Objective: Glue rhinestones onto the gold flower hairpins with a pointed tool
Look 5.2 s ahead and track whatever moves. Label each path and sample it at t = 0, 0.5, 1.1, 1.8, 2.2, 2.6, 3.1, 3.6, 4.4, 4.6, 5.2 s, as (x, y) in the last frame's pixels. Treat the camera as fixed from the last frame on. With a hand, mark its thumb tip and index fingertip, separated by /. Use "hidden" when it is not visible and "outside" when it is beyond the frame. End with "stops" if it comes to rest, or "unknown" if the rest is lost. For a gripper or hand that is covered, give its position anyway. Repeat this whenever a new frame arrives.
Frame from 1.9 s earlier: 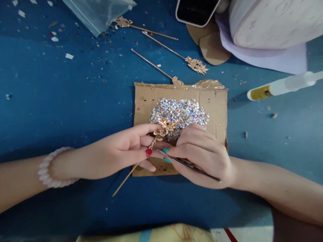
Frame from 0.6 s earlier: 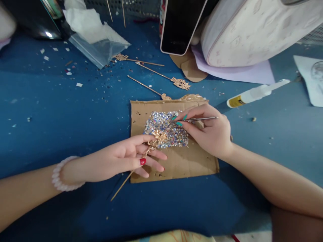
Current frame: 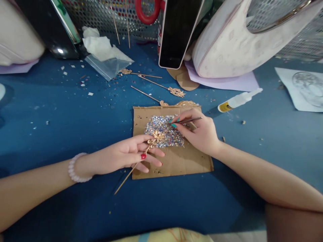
right hand: (176, 123)/(177, 122) (176, 122)/(176, 121) (175, 123)/(175, 122) (176, 125)/(176, 124) (175, 127)/(175, 128) (176, 127)/(174, 127) (176, 127)/(175, 128) (177, 127)/(175, 128) (176, 127)/(175, 129) (176, 128)/(175, 129) (180, 121)/(178, 120)

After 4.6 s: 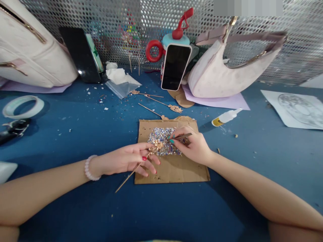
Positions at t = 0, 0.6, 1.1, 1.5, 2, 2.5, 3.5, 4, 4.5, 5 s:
pointed metal tweezers: (179, 136) (184, 130) (182, 131) (182, 132) (187, 129) stops
right hand: (174, 138)/(173, 139) (177, 133)/(176, 132) (177, 133)/(175, 133) (177, 133)/(175, 134) (180, 132)/(178, 131) (183, 132)/(181, 133) (182, 134)/(181, 136) (181, 131)/(179, 133) (182, 129)/(179, 132) (181, 132)/(178, 136)

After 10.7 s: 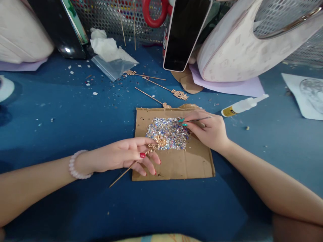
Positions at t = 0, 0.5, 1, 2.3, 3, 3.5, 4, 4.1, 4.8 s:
pointed metal tweezers: (194, 120) (195, 119) (195, 121) (203, 108) (201, 111) stops
right hand: (185, 121)/(182, 124) (185, 121)/(182, 124) (185, 121)/(182, 125) (192, 110)/(191, 110) (194, 113)/(190, 114) stops

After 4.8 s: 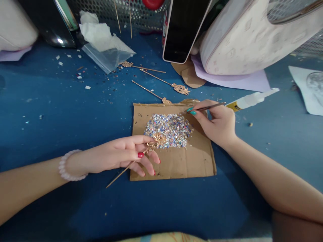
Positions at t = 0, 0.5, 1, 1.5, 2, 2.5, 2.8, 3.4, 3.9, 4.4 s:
pointed metal tweezers: (203, 108) (203, 108) (206, 109) (198, 135) (199, 142) (199, 148) (197, 149) (196, 150) (196, 152) (197, 154)
right hand: (194, 110)/(190, 111) (194, 110)/(191, 112) (194, 112)/(191, 114) (181, 137)/(177, 142) (178, 142)/(175, 144) (176, 147)/(174, 149) (174, 148)/(173, 149) (174, 149)/(173, 149) (174, 148)/(172, 150) (176, 149)/(173, 153)

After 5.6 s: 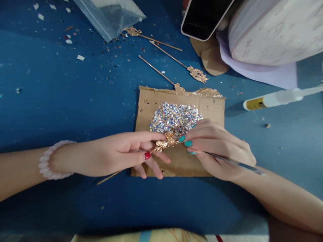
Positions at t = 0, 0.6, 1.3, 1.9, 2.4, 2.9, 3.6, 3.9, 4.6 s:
gold flower hairpin: (152, 151) (153, 151) (152, 150) (153, 155) (152, 159) stops
pointed metal tweezers: (222, 158) (222, 158) (235, 153) (225, 137) (213, 134) (203, 135) (191, 121) stops
left hand: (151, 153)/(171, 138) (153, 154)/(172, 139) (151, 154)/(170, 139) (154, 157)/(173, 146) (154, 162)/(175, 151) (154, 166)/(175, 149) (157, 167)/(178, 150) (156, 166)/(177, 150) (156, 165)/(175, 153)
right hand: (190, 149)/(187, 150) (190, 149)/(186, 151) (199, 145)/(194, 148) (194, 136)/(193, 139) (189, 131)/(187, 136) (188, 132)/(184, 137) (176, 118)/(169, 123) (176, 119)/(170, 123) (174, 119)/(171, 123)

